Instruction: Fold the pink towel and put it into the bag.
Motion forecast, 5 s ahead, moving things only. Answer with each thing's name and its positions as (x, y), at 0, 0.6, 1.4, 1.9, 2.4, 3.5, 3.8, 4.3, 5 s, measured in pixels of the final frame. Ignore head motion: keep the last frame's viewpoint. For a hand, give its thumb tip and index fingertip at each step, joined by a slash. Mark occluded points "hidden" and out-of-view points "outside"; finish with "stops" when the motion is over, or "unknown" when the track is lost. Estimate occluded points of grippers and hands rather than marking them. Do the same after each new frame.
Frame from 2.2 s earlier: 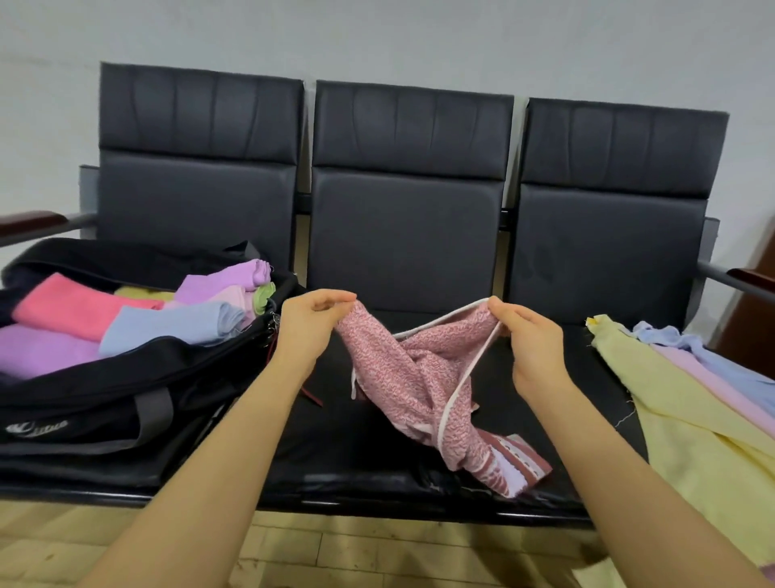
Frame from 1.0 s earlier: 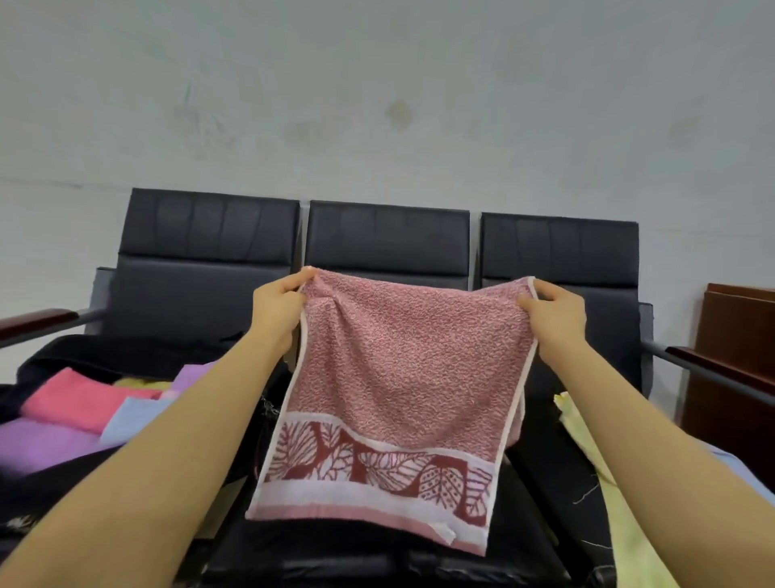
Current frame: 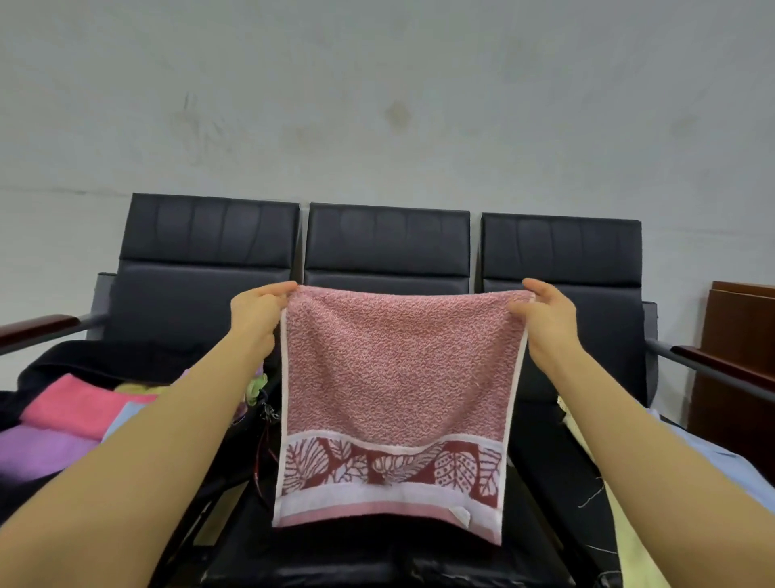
pink towel with leaf pattern: (397, 402) (410, 406) (398, 402) (393, 416) (400, 438) (390, 403) (393, 466) (392, 480) (401, 489)
left hand: (289, 309)/(294, 289) (289, 277)/(291, 277) (293, 280)/(287, 294) (283, 300)/(280, 300) (280, 317)/(277, 325) (289, 370)/(291, 378) (297, 409)/(292, 418) (310, 428)/(302, 432) (394, 467)/(392, 448)
right hand: (512, 307)/(520, 284) (524, 296)/(527, 284) (531, 300)/(525, 303) (533, 311)/(529, 307) (526, 314)/(525, 320) (488, 365)/(482, 371) (481, 405)/(477, 413) (472, 429)/(472, 434) (443, 456)/(464, 449)

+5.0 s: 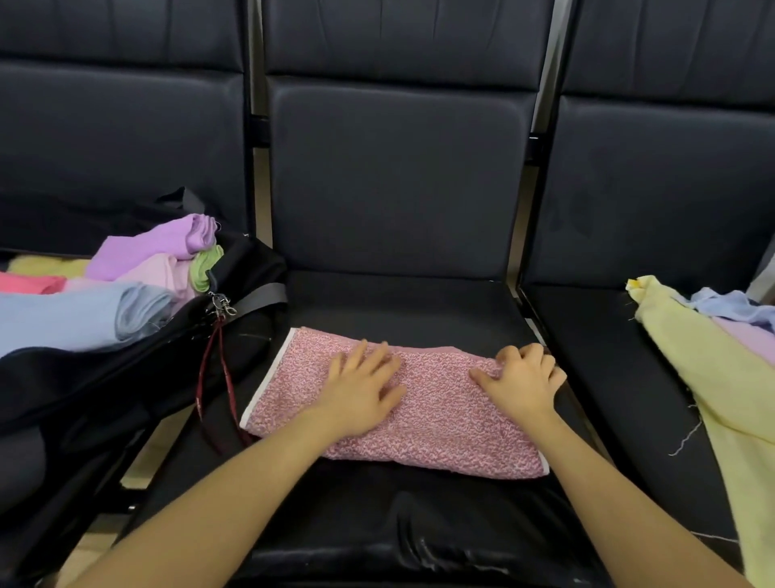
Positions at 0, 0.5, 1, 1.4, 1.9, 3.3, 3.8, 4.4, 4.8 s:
pink towel with leaf pattern: (412, 406) (409, 406) (409, 404) (392, 406) (390, 407) (427, 401) (419, 391) (429, 401) (433, 407)
left hand: (403, 384)/(401, 354) (409, 399)/(398, 364) (410, 399)/(397, 364) (302, 386)/(296, 350) (305, 359)/(296, 323) (392, 402)/(386, 374) (397, 406)/(396, 380) (410, 442)/(384, 409) (388, 418)/(382, 401)
right hand: (472, 367)/(500, 357) (491, 350)/(492, 322) (459, 398)/(447, 354) (416, 389)/(418, 357) (400, 409)/(406, 374) (442, 390)/(440, 377) (419, 423)/(415, 408) (466, 401)/(463, 409) (478, 362)/(474, 368)

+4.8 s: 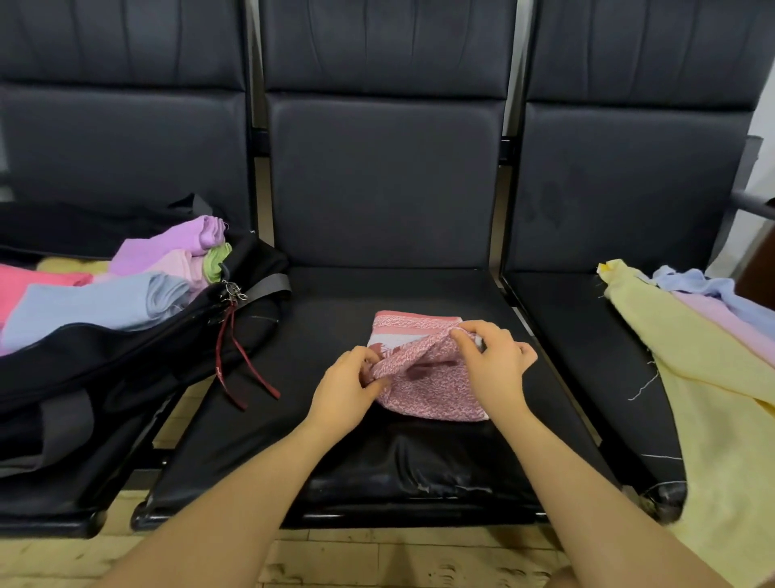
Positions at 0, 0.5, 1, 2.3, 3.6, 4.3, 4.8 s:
pink towel with leaf pattern: (424, 366) (410, 378) (403, 377) (410, 352) (404, 364) (292, 300) (94, 201)
left hand: (385, 380)/(379, 366) (357, 406)/(383, 390) (396, 404)/(382, 411) (382, 352)/(359, 322) (384, 349)/(366, 336) (265, 271)/(249, 258) (81, 195)/(67, 192)
right hand: (460, 324)/(457, 330) (444, 388)/(444, 389) (443, 400)/(445, 397) (448, 340)/(461, 332) (429, 352)/(446, 346) (341, 276)/(358, 275) (154, 192)/(170, 190)

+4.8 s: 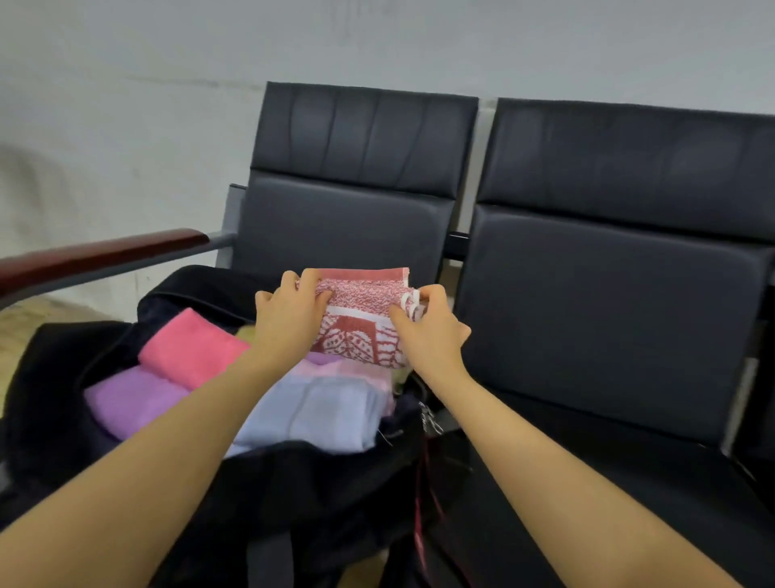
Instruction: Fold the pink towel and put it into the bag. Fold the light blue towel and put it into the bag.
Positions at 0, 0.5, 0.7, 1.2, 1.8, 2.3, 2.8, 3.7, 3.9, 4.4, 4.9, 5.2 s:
pink towel with leaf pattern: (357, 315) (274, 311) (268, 326) (282, 336) (272, 325) (263, 327) stops
left hand: (321, 291)/(308, 284) (246, 286)/(241, 276) (243, 314)/(235, 301) (271, 328)/(274, 313) (282, 318)/(285, 301) (499, 406)/(494, 367) outside outside outside outside outside outside
right hand: (395, 305)/(411, 305) (293, 303)/(311, 305) (280, 319)/(298, 323) (293, 332)/(296, 321) (331, 348)/(335, 334) (571, 452)/(564, 409) outside outside outside outside outside outside

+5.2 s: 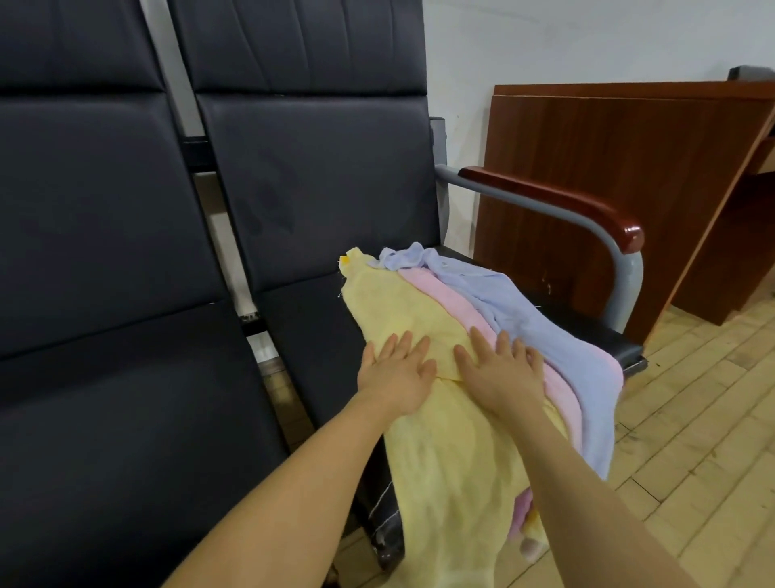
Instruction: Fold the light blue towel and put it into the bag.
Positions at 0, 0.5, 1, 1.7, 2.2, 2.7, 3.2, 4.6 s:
light blue towel: (539, 330) (481, 322) (474, 318) (417, 260) (341, 225) outside outside outside
yellow towel: (451, 424) (374, 406) (387, 405) (383, 393) stops
plain pale pink towel: (478, 321) (450, 338) (506, 361) (355, 325) stops
left hand: (428, 359)/(425, 333) (331, 332)/(327, 312) (380, 305)/(375, 284) (401, 185)/(410, 205) (258, 47)/(264, 82) outside outside outside
right hand: (458, 347)/(474, 325) (358, 319)/(367, 299) (429, 301)/(435, 298) (429, 166)/(423, 166) (333, 70)/(327, 76) outside (78, 501)/(85, 492) outside

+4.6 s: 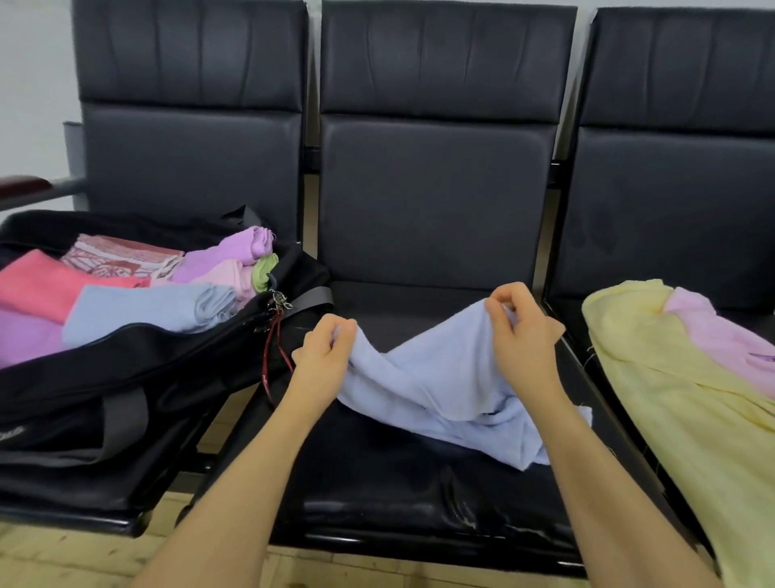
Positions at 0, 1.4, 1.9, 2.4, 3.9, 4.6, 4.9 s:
light blue towel: (442, 382) (482, 399) (458, 368) (454, 424) (443, 350) (462, 345) (451, 303)
left hand: (355, 323)/(360, 337) (404, 365)/(386, 365) (397, 290)/(395, 303) (398, 374)/(388, 386) (395, 212)/(383, 235) (364, 160)/(385, 130) (316, 139)/(330, 93)
right hand: (496, 302)/(488, 310) (560, 339)/(550, 323) (557, 321)/(552, 305) (532, 349)/(523, 334) (499, 193)/(487, 194) (589, 171)/(584, 140) (673, 112)/(658, 98)

